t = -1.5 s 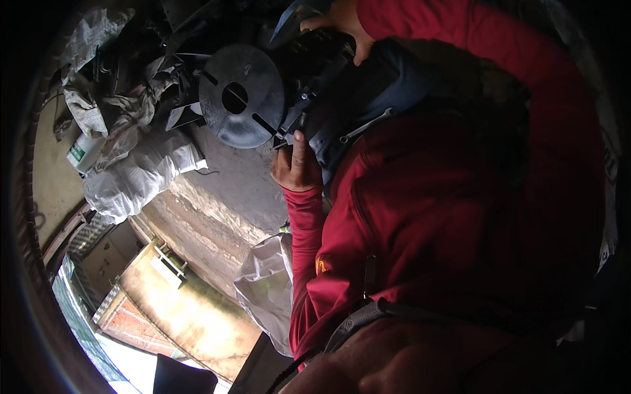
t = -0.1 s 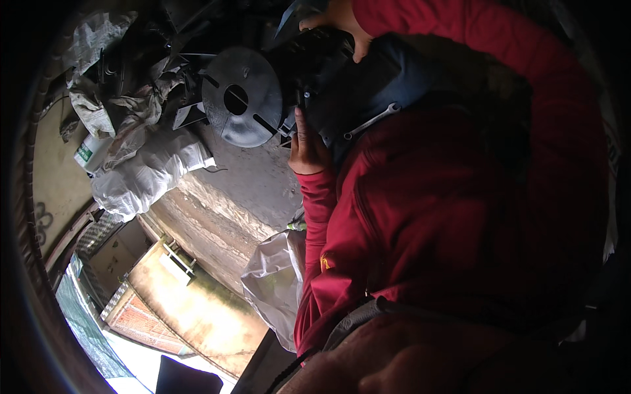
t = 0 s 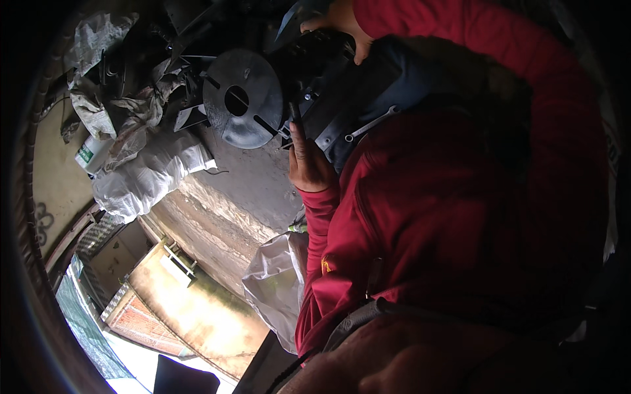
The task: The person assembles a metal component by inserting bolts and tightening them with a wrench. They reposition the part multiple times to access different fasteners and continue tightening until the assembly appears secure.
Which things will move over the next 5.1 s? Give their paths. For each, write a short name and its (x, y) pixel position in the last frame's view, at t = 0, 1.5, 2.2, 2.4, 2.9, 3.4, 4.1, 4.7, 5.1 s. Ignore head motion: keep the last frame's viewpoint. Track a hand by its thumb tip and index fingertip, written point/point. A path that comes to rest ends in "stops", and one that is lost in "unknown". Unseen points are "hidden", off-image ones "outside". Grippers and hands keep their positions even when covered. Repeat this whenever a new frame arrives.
black metal assembly with slotted disc: hidden (285, 80) (286, 77) (291, 78) (291, 78) (291, 78) (306, 71) (299, 78) (299, 78)
dark socket tool: (294, 114) (305, 97) (313, 96) (340, 129) (335, 113) (317, 139) hidden hidden hidden
small silver nut: hidden hidden hidden hidden (343, 107) (327, 127) (281, 137) (286, 134) (288, 127)
left hand: (307, 141)/(291, 124) (308, 131)/(296, 107) (320, 132)/(307, 107) (342, 146)/(332, 131) (368, 131)/(359, 117) (323, 137)/(313, 134) (291, 141)/(281, 140) (293, 140)/(281, 135) (293, 131)/(279, 131)

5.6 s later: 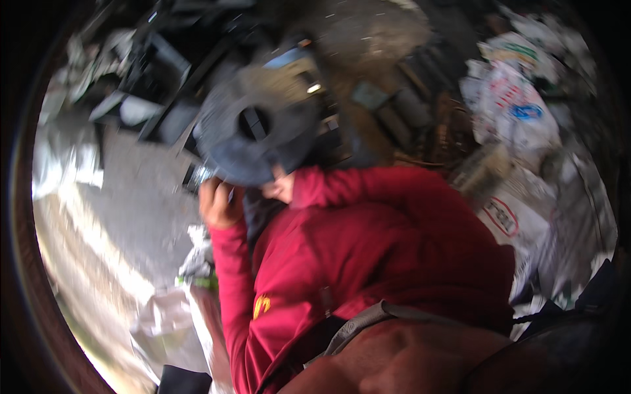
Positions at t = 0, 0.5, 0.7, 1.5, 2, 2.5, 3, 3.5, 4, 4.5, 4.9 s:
left hand: (235, 181)/(230, 178) (227, 176)/(223, 173) (223, 176)/(218, 173) (242, 174)/(236, 175) (239, 176)/(235, 168) (243, 175)/(236, 164) (244, 172)/(233, 165) (245, 168)/(237, 167) (244, 173)/(234, 168) stops
right hand: (252, 162)/(259, 169) (240, 163)/(247, 171) (240, 163)/(250, 172) (257, 159)/(273, 163) (260, 158)/(269, 164) (258, 157)/(274, 162) (257, 157)/(277, 161) (258, 157)/(279, 162) (258, 158)/(277, 162) (257, 159)/(274, 161) (263, 155)/(272, 162)

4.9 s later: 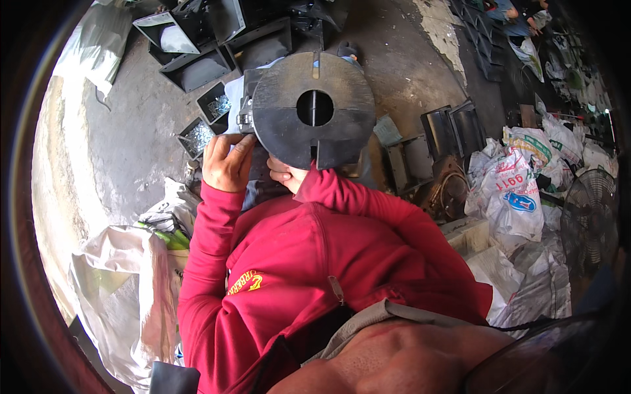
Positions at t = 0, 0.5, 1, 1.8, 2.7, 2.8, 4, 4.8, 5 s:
silver combination wrench: hidden hidden hidden hidden hidden hidden (233, 167) (252, 168) (248, 176)
left hand: (249, 147)/(249, 136) (253, 148)/(248, 138) (256, 145)/(251, 139) (257, 142)/(251, 135) (306, 193)/(305, 187) (306, 194)/(303, 190) (239, 159)/(242, 171) (257, 160)/(261, 168) (254, 166)/(254, 177)
right hand: (277, 141)/(281, 151) (272, 141)/(289, 152) (273, 140)/(290, 154) (272, 137)/(286, 149) (266, 133)/(276, 143) (268, 135)/(277, 145) (275, 130)/(294, 147) (279, 131)/(283, 151) (280, 132)/(297, 153)

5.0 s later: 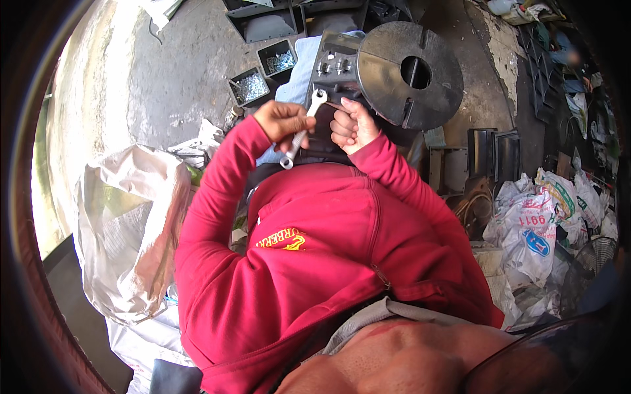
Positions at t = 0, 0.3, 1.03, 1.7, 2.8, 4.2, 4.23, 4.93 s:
black metal assembly with slotted disc: (378, 81) (380, 83) (385, 90) (375, 82) (367, 87) (393, 80) (388, 78) (344, 71)
silver combination wrench: (303, 129) (337, 129) (338, 129) (274, 61) hidden (357, 106) (358, 108) (335, 106)
left hand: (312, 121)/(308, 132) (335, 113)/(344, 127) (334, 113)/(342, 126) (277, 67)/(268, 69) (258, 57)/(256, 55) (366, 123)/(357, 112) (367, 123)/(358, 112) (347, 120)/(345, 103)
right hand: (346, 96)/(357, 121) (348, 97)/(350, 123) (349, 105)/(341, 122) (357, 119)/(364, 146) (396, 165)/(383, 148) (398, 126)/(435, 76) (398, 126)/(429, 74) (382, 112)/(393, 57)

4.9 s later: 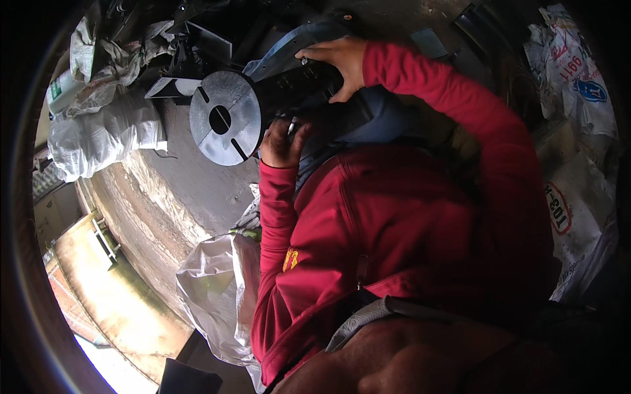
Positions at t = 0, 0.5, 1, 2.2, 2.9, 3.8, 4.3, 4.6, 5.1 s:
silver combination wrench: (292, 127) (295, 128) (316, 129) (312, 128) (322, 119) (324, 116) (335, 113) stops
left hand: (310, 128)/(297, 118) (328, 132)/(327, 126) (337, 130)/(336, 125) (324, 113)/(316, 102) (319, 117)/(320, 96) (322, 115)/(324, 94) (326, 108)/(332, 93) stops
right hand: (335, 94)/(296, 51) (354, 125)/(341, 105) (350, 120)/(343, 121) (349, 89)/(344, 93) (346, 91)/(336, 98) (348, 90)/(336, 98) (345, 90)/(334, 99) stops

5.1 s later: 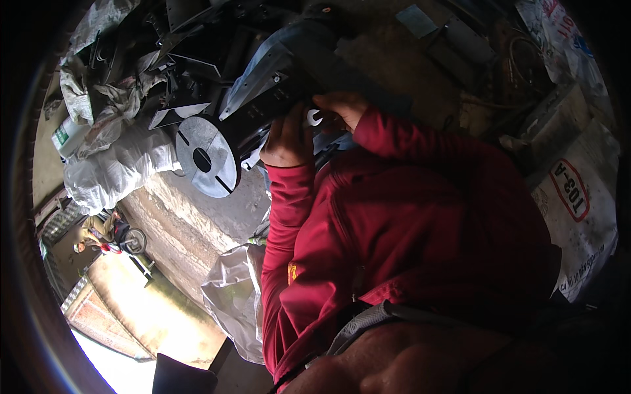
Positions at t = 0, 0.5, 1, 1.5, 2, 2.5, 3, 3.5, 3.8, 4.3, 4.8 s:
black metal assembly with slotted disc: (245, 132) (243, 128) (240, 130) (249, 123) (250, 116) (257, 115) (254, 115) (255, 114) (260, 108) (268, 108) (293, 93)
silver combination wrench: (309, 120) (302, 117) (299, 118) (305, 118) (310, 119) (317, 109) (319, 110) (314, 107) (325, 107) (328, 100) (354, 143)
left hand: (307, 117)/(300, 102) (304, 117)/(297, 98) (303, 114)/(298, 98) (306, 113)/(295, 104) (304, 111)/(297, 102) (312, 111)/(299, 99) (308, 106)/(301, 100) (311, 107)/(302, 96) (310, 113)/(302, 99) (329, 103)/(318, 92) (254, 172)/(257, 168)
right hand: (317, 96)/(312, 108) (317, 96)/(312, 106) (311, 98)/(306, 107) (316, 95)/(310, 107) (319, 93)/(313, 103) (325, 92)/(317, 102) (322, 91)/(317, 100) (324, 90)/(317, 99) (330, 90)/(321, 100) (343, 77)/(332, 83) (351, 73)/(348, 80)

